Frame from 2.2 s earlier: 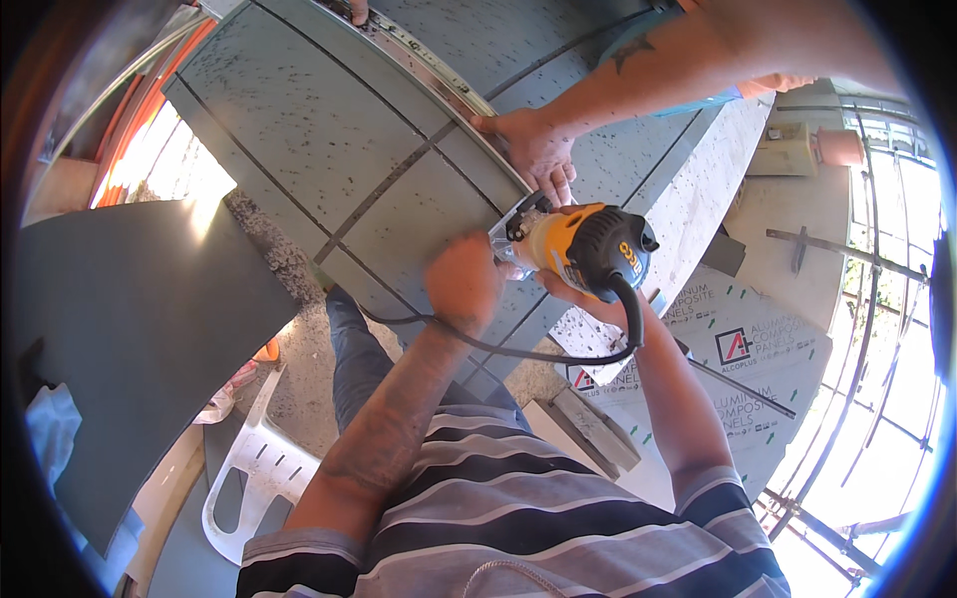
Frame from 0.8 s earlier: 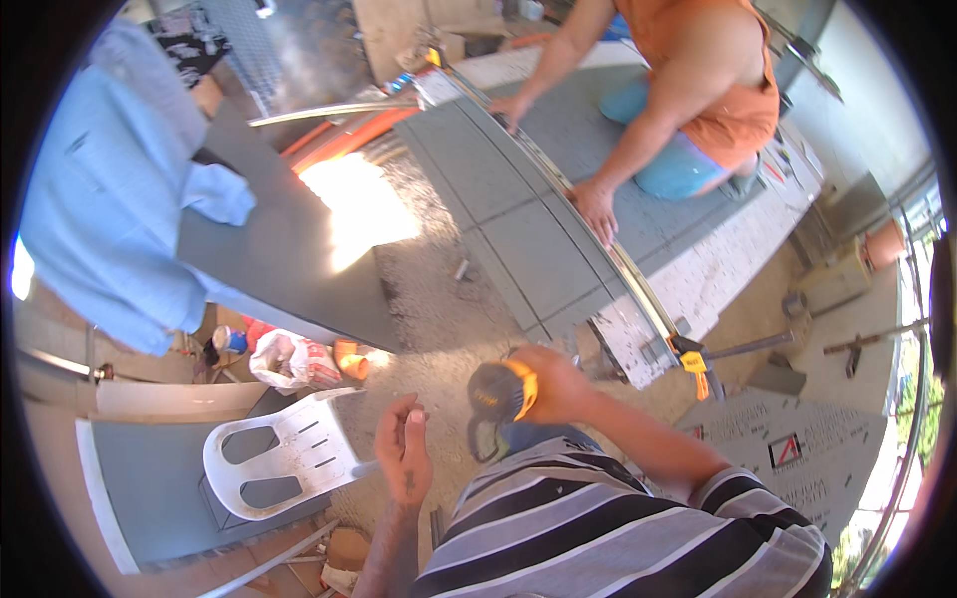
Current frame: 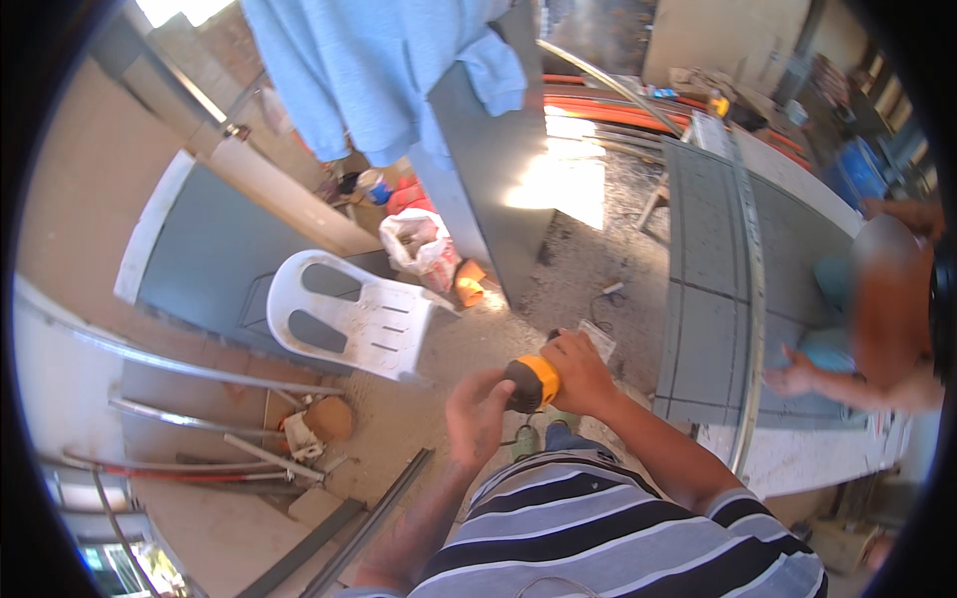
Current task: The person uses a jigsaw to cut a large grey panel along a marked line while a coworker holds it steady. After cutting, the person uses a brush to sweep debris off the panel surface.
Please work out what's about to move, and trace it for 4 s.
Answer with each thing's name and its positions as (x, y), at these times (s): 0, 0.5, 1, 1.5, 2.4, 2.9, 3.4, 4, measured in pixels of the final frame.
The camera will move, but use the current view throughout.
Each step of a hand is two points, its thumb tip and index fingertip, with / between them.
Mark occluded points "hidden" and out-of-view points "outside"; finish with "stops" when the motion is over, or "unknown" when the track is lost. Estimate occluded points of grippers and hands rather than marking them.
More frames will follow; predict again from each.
yellow and black corded trim router: (532, 381) (516, 340) (434, 315) (332, 344) (336, 346) (341, 354) (362, 329) (389, 317)
left hand: (511, 386)/(506, 377) (481, 353)/(482, 353) (408, 333)/(414, 340) (326, 355)/(328, 355) (332, 363)/(332, 360) (337, 365)/(340, 363) (369, 332)/(377, 336) (437, 332)/(434, 334)
right hand: (545, 387)/(544, 357) (525, 367)/(523, 335) (463, 334)/(462, 308) (550, 400)/(565, 391) (562, 367)/(574, 357) (564, 373)/(576, 364) (572, 384)/(585, 373) (588, 424)/(601, 412)

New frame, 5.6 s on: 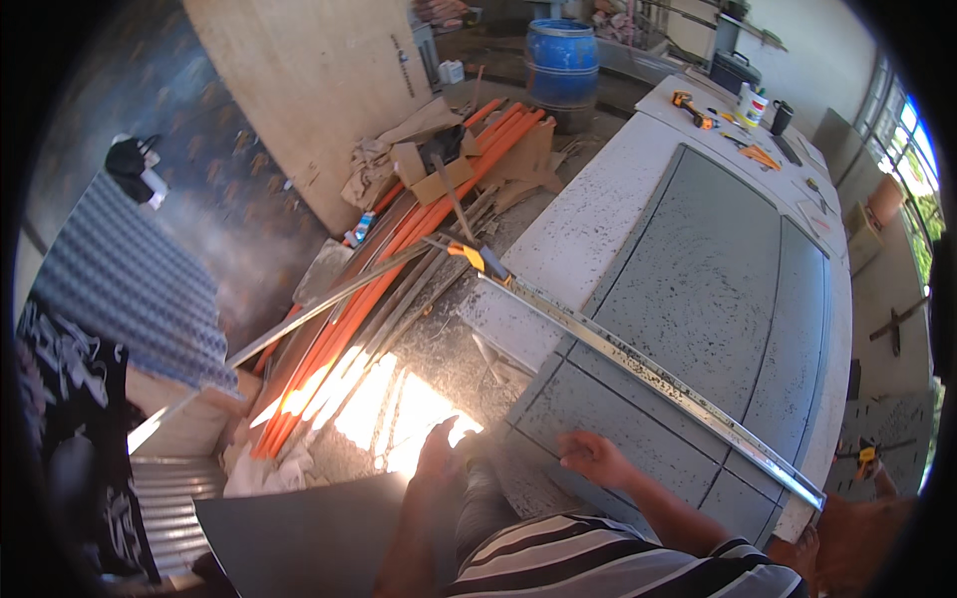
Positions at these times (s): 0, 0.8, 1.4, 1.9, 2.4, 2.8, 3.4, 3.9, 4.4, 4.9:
yellow and black bar clamp: (476, 259) (483, 270) (481, 272) (472, 205) (516, 137) (574, 111) (646, 64) (673, 75) (702, 100) (698, 93)
long aluminium straightedge: (658, 380) (658, 380) (653, 381) (672, 404) (674, 373) (695, 335) (715, 272) (719, 165) (724, 132) (729, 148)
left hand: (468, 438)/(456, 415) (453, 265)/(472, 264) (457, 276)/(470, 279) (450, 208)/(452, 211) (509, 141)/(506, 144) (561, 117)/(559, 115) (637, 71)/(642, 67) (669, 82)/(669, 80) (700, 107)/(696, 99) (698, 110)/(706, 107)
right hand: (566, 459)/(564, 439) (511, 340)/(521, 341) (534, 310)/(537, 339) (559, 314)/(561, 357) (592, 303)/(606, 327) (598, 267)/(619, 302) (584, 227)/(603, 245) (589, 133)/(609, 151) (638, 108)/(656, 123) (664, 127)/(676, 141)

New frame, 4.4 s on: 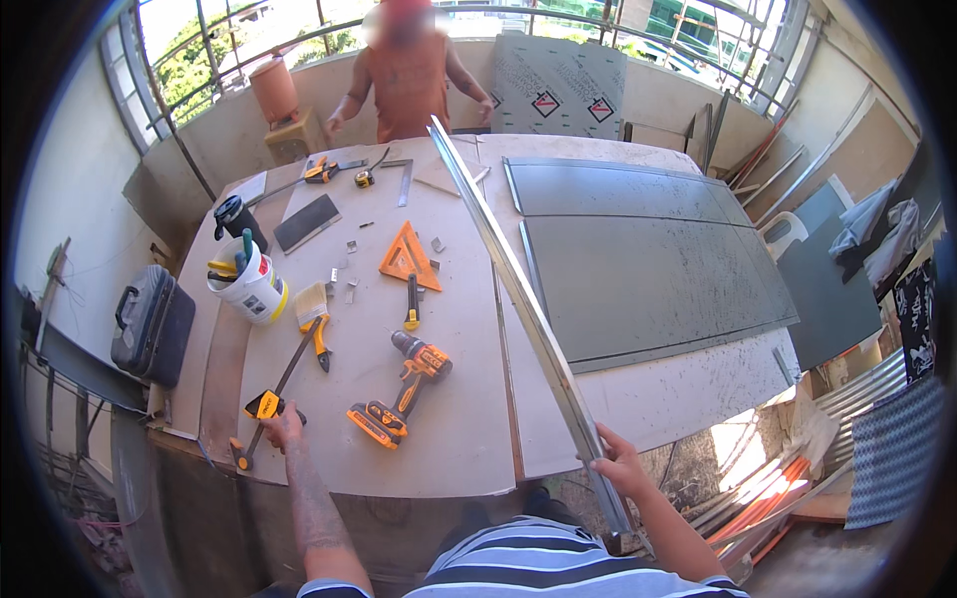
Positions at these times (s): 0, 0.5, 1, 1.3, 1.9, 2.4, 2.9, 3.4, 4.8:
long aluminium straightedge: (526, 306) (468, 311) (484, 313) stops
paintbrush with yellow and black handle: (317, 321) (317, 321) (318, 321) (330, 320) (568, 445) (726, 417) (731, 412) (777, 391) (654, 376)
small grey panel offcut strip: (782, 366) (782, 366) (782, 366) (782, 366) (782, 366) (782, 366) (782, 366) (778, 360) (369, 441)
left hand: (292, 405)/(265, 419) (337, 403)/(313, 389) (332, 347)/(315, 340) (315, 333)/(321, 327) (577, 461)/(559, 450) (667, 413)/(655, 390) (774, 366)/(775, 363) (768, 350)/(769, 348) (386, 444)/(363, 446)
right hand: (593, 465)/(592, 424) (518, 432)/(522, 402) (579, 473)/(589, 455) (598, 482)/(607, 465) (535, 464)/(532, 437) (706, 426)/(706, 410) (703, 428)/(705, 410) (760, 400)/(758, 391) (626, 398)/(616, 372)

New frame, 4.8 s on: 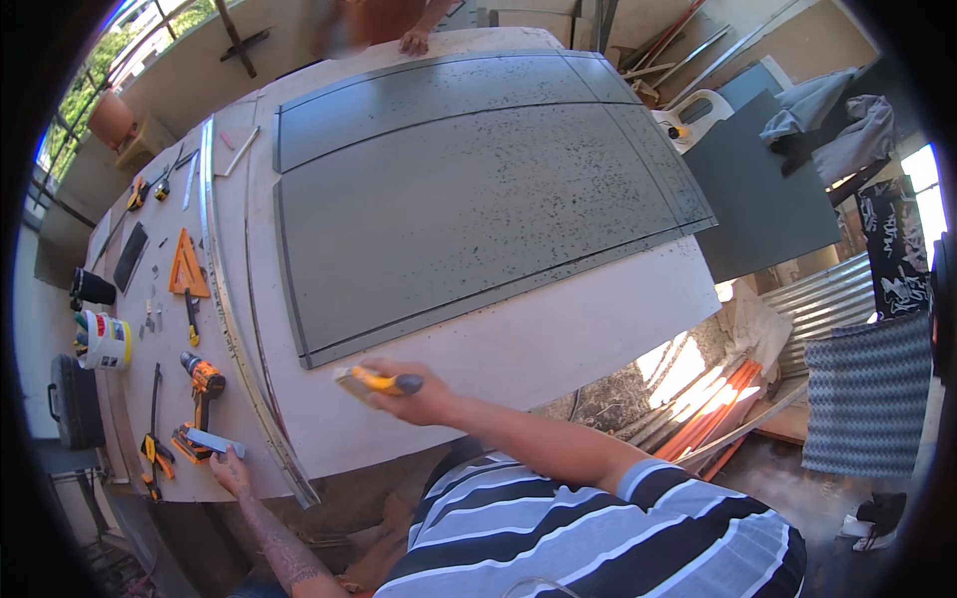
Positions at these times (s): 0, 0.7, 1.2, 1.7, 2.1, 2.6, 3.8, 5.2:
paintbrush with yellow and black handle: (377, 383) (370, 333) (645, 237) (494, 242) (561, 232) (600, 235) (656, 292) (711, 215)
left hand: (224, 444)/(212, 448) (320, 357)/(306, 346) (334, 343)/(315, 336) (345, 349)/(326, 340) (348, 343)/(331, 334) (343, 345)/(324, 335) (372, 317)/(347, 313) (376, 326)/(351, 321)
right hand: (374, 398)/(365, 361) (360, 342)/(363, 308) (635, 241)/(637, 222) (492, 244)/(496, 241) (555, 247)/(550, 235) (602, 247)/(609, 239) (659, 299)/(656, 283) (707, 222)/(709, 216)

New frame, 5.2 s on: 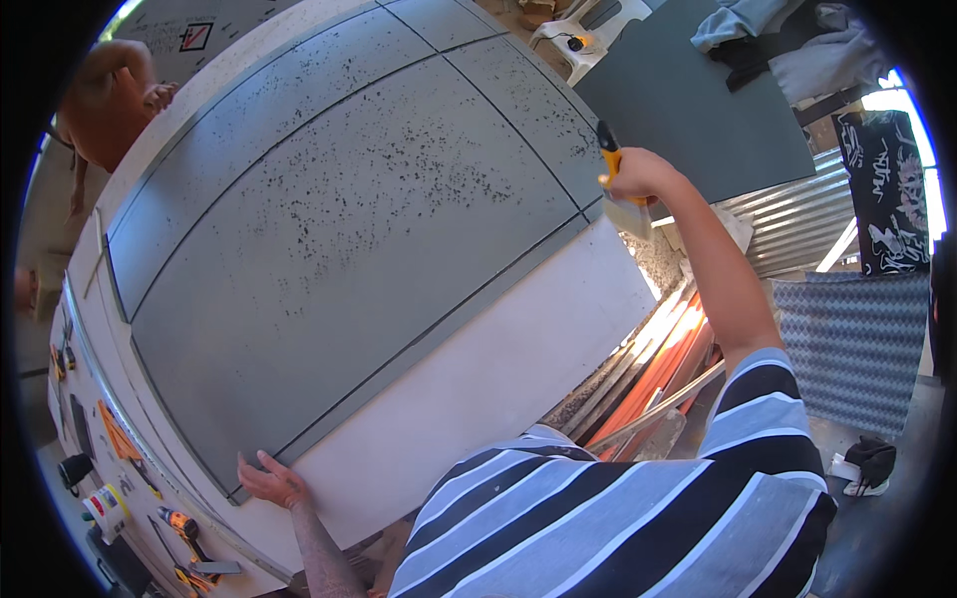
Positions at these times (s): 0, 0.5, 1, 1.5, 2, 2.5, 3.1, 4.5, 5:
paintbrush with yellow and black handle: (618, 182) (577, 208) (661, 127) (654, 183) (296, 450) (519, 120) (558, 117) (386, 280) (444, 266)
left hand: (260, 455)/(241, 456) (257, 454)/(238, 454) (256, 449)/(238, 448) (259, 453)/(243, 453) (258, 447)/(240, 447) (273, 443)/(255, 443) (280, 439)/(262, 440) (268, 446)/(255, 448) (339, 535)/(324, 533)
right hand: (612, 197)/(616, 181) (583, 200)/(588, 184) (642, 131)/(663, 128) (660, 190)/(661, 176) (314, 451)/(293, 431) (510, 124)/(519, 109) (544, 109)/(562, 114) (386, 296)/(391, 271) (449, 282)/(447, 259)

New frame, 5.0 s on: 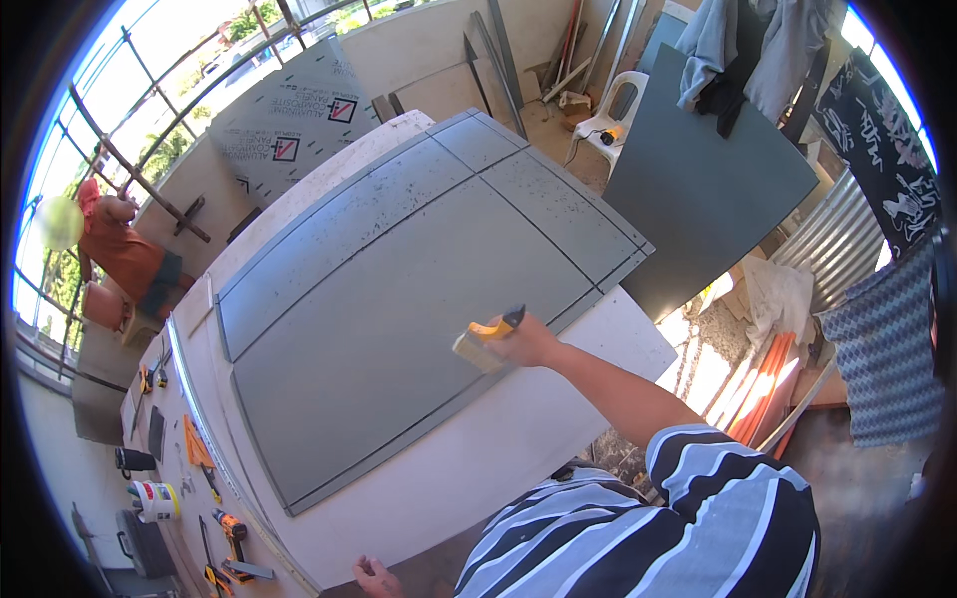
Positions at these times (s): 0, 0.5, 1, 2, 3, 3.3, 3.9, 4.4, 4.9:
paintbrush with yellow and black handle: (487, 335) (604, 279) (665, 233) (642, 223) (599, 169) (562, 123) (539, 183) (584, 179) (590, 177)
left hand: (377, 559)/(364, 556) (490, 540)/(478, 537) (581, 522)/(570, 521) (639, 374)/(629, 374) (588, 310)/(565, 318) (578, 304)/(561, 316) (562, 329)/(557, 346) stops
right hand: (490, 346)/(492, 331) (603, 261)/(594, 246) (665, 239)/(656, 217) (641, 216)/(626, 205) (606, 182)/(588, 174) (558, 119)/(560, 124) (545, 183)/(540, 185) (591, 166)/(575, 176) (595, 165)/(586, 177)

